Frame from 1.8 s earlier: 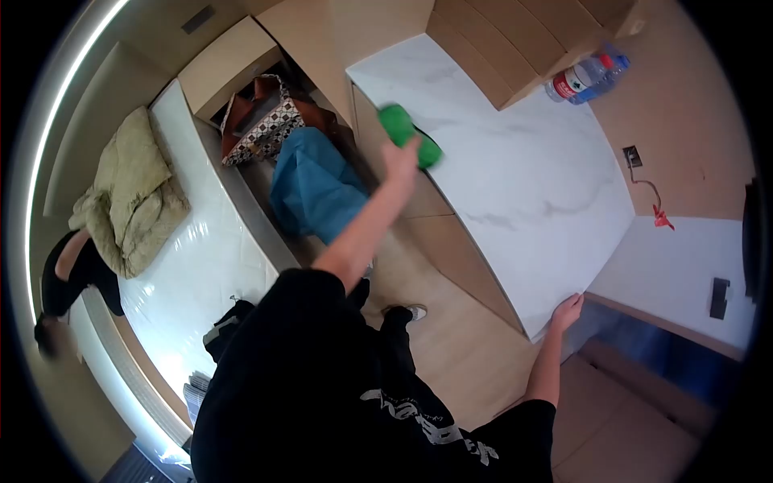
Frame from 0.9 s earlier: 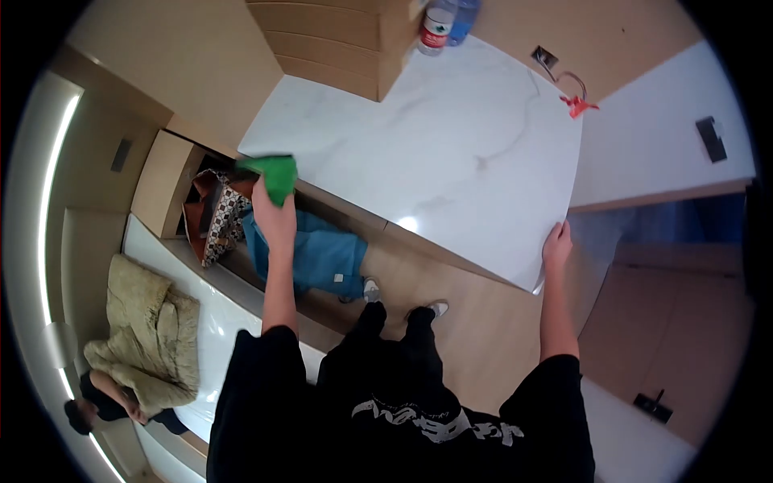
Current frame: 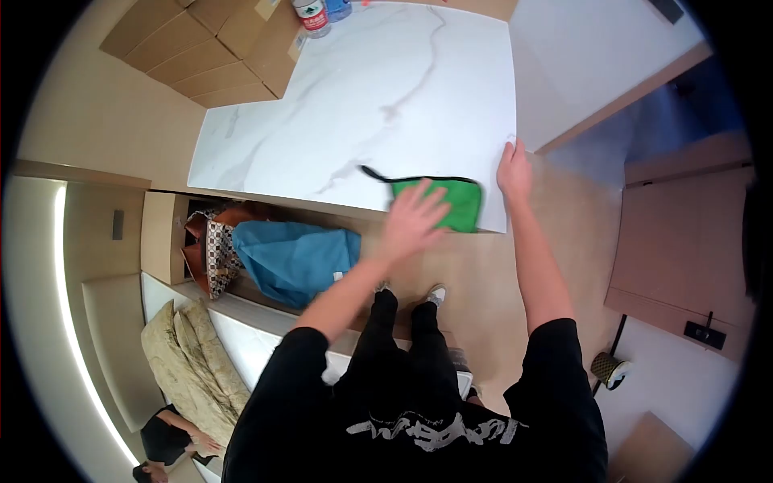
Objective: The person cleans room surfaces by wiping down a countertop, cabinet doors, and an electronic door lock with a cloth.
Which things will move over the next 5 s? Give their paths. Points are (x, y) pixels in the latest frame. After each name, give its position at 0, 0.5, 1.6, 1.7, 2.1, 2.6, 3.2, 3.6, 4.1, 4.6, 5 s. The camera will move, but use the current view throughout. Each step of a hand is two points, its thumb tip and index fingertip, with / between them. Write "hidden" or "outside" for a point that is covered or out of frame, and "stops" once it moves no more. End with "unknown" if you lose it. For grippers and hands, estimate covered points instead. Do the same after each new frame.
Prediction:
green cleaning cloth: (440, 202) (384, 165) (413, 205) (409, 222) (412, 306) (487, 242) (464, 227) (370, 210) (466, 237) (331, 212) (442, 230)
left hand: (443, 230)/(444, 207) (396, 177)/(387, 164) (414, 212)/(407, 201) (404, 231)/(394, 220) (402, 300)/(401, 282) (289, 154)/(273, 132) (277, 162)/(278, 154) (268, 166)/(277, 158) (265, 176)/(274, 164) (268, 178)/(276, 168) (276, 167)/(274, 152)
right hand: (509, 144)/(515, 141) (510, 144)/(514, 138) (512, 197)/(526, 175) (477, 270)/(492, 250) (431, 303)/(412, 292) (480, 237)/(492, 242) (456, 230)/(464, 232) (363, 217)/(368, 218) (472, 237)/(478, 240) (346, 210)/(356, 208) (451, 230)/(453, 228)

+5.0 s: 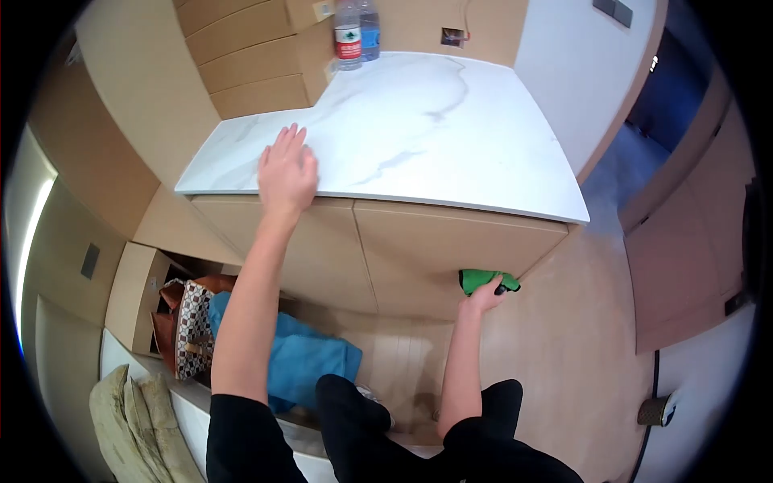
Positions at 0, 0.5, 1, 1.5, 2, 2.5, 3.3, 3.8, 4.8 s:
green cleaning cloth: (487, 281) (399, 256) (513, 265) (376, 304) (441, 356) (430, 379) (391, 317) (427, 274) (416, 297)
left hand: (306, 151)/(305, 137) (403, 202)/(377, 168) (340, 330)/(325, 306) (348, 377)/(337, 365) (394, 363)/(398, 356) (419, 370)/(438, 365) (386, 298)/(393, 298) (416, 263)/(430, 254) (407, 283)/(417, 276)
right hand: (500, 276)/(499, 279) (396, 244)/(403, 247) (520, 259)/(523, 259) (376, 300)/(385, 291) (470, 362)/(469, 342) (436, 416)/(427, 379) (585, 196)/(595, 182) (554, 173)/(574, 154) (558, 189)/(558, 170)

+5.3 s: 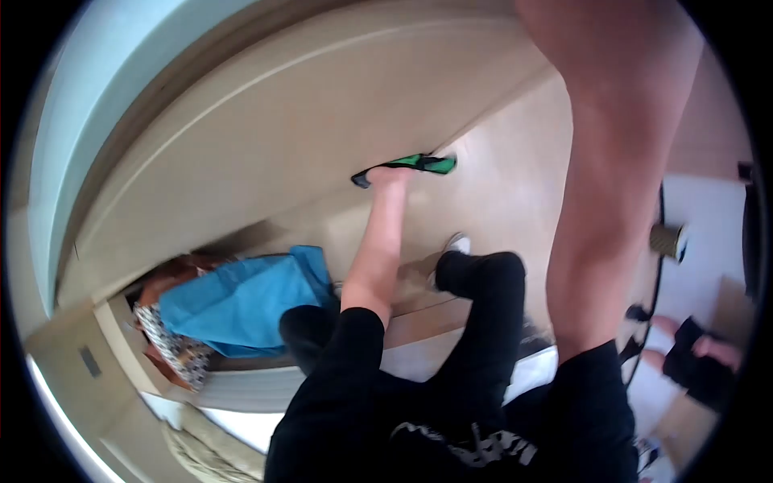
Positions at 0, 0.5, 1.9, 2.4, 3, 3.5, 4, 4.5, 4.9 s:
green cleaning cloth: (406, 167) (295, 204) (493, 283) (608, 201) (445, 146) (459, 127) (570, 39) (427, 126) outside
left hand: (372, 143)/(386, 127) (278, 180)/(289, 170) (475, 285)/(470, 255) unknown

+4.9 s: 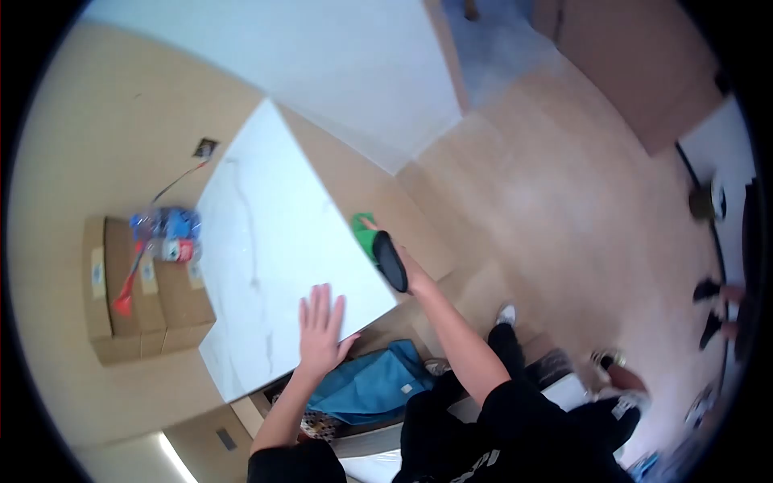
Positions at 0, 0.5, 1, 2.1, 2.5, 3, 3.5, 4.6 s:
green cleaning cloth: (378, 250) (409, 267) (306, 336) (233, 388) (247, 382) (276, 410) (249, 392) (286, 374)
left hand: (357, 335)/(339, 297) (353, 337)/(331, 298) (279, 380)/(258, 367) (226, 393)/(232, 387) (241, 384)/(249, 377) (273, 405)/(274, 403) (246, 392)/(249, 390) (286, 370)/(280, 374)
right hand: (380, 245)/(371, 225) (389, 264)/(379, 249) (305, 344)/(287, 321) (240, 361)/(229, 350) (240, 357)/(232, 347) (239, 359)/(235, 348) (242, 359)/(234, 348) (244, 369)/(234, 357)

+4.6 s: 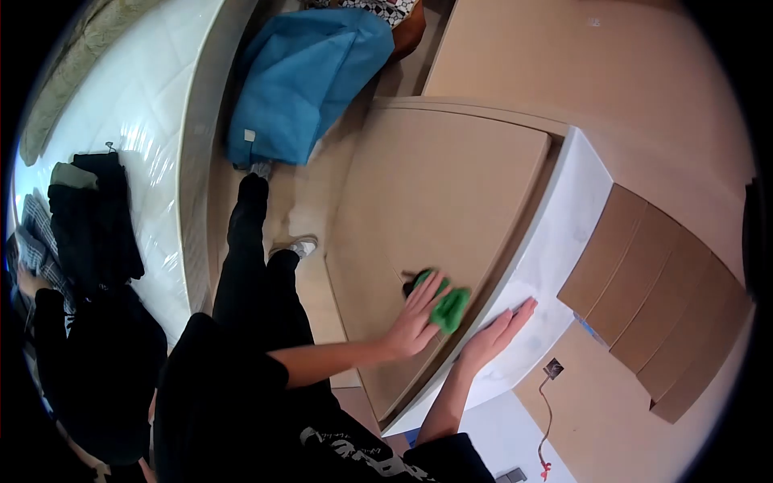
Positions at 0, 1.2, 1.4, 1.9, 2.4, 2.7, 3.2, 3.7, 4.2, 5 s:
green cleaning cloth: (440, 302) (433, 106) (440, 223) (419, 110) (365, 223) (421, 106) (363, 224) (434, 106) (352, 219) (345, 208)
left hand: (442, 315)/(452, 278) (444, 122)/(436, 107) (440, 237)/(439, 204) (424, 122)/(416, 112) (372, 224)/(366, 223) (423, 115)/(417, 107) (366, 224)/(366, 223) (433, 115)/(425, 99) (354, 215)/(353, 221) (347, 199)/(346, 206)
right hand: (510, 314)/(530, 300) (513, 313)/(533, 300) (512, 315)/(531, 301) (510, 310)/(527, 303) (503, 305)/(522, 300) (497, 307)/(520, 299) (514, 307)/(522, 302) (494, 296)/(515, 300) (488, 284)/(512, 288) (479, 258)/(506, 262)

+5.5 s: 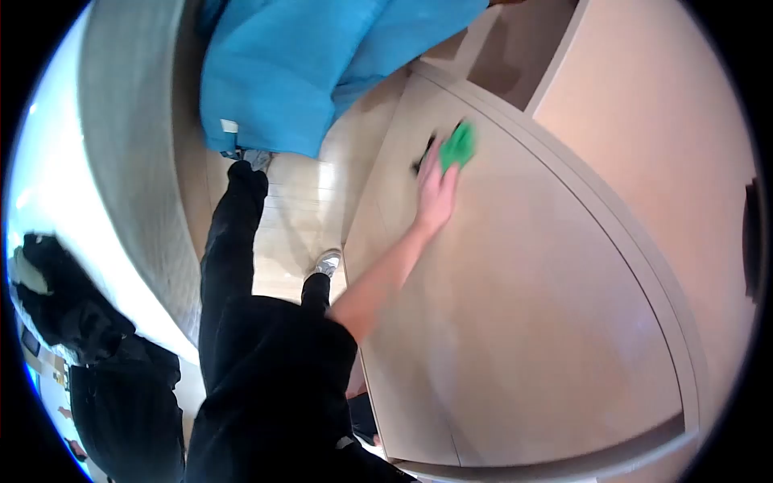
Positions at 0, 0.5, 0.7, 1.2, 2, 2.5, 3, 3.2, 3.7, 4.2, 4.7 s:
green cleaning cloth: (452, 147) (527, 222) (640, 317) (468, 433) outside (438, 462) (505, 468) (493, 457) outside (438, 466) (483, 436)
left hand: (448, 168)/(442, 148) (529, 249)/(522, 217) (620, 353)/(628, 300) (468, 446)/(474, 417) outside (415, 465)/(436, 467) (485, 463)/(508, 459) (475, 452)/(497, 453) outside/(432, 477) (449, 475)/(474, 472) (473, 472)/(493, 470)
right hand: (515, 448)/(548, 423) (532, 469)/(560, 453) (531, 467)/(562, 454) (530, 470)/(558, 460) (444, 478)/(465, 472) (346, 468)/(351, 464) (340, 434)/(335, 428) (328, 425)/(323, 420) (365, 445)/(365, 440) (429, 467)/(439, 467) (476, 437)/(482, 438)

